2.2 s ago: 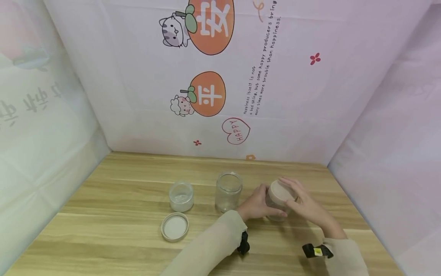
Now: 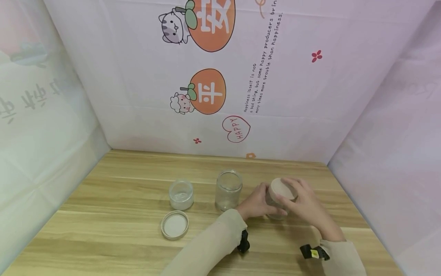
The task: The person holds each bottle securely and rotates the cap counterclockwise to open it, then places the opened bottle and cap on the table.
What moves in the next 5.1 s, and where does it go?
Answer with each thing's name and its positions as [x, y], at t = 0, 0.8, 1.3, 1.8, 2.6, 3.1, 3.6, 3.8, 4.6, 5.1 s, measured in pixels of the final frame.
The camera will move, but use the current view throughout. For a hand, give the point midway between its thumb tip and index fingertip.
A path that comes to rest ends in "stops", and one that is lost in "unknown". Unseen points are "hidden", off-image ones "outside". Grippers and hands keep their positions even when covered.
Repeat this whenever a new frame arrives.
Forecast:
beige jar lid: [283, 190] [282, 190] [283, 190] [282, 190] [282, 189] [282, 189] [282, 188] [284, 188] [289, 188] [295, 195]
right hand: [284, 188] [284, 187] [286, 186] [285, 188] [283, 186] [282, 187] [283, 185] [284, 183] [291, 184] [298, 192]

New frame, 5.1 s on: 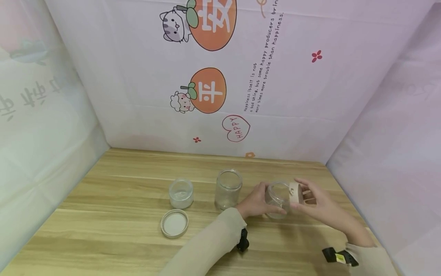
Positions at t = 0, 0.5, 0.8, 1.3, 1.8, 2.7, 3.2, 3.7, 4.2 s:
beige jar lid: [294, 194] [299, 197] [303, 205] [299, 220] [294, 233] [286, 236] stops
right hand: [298, 191] [301, 195] [305, 201] [303, 214] [300, 228] [291, 236] [290, 237] [290, 228] [298, 214]

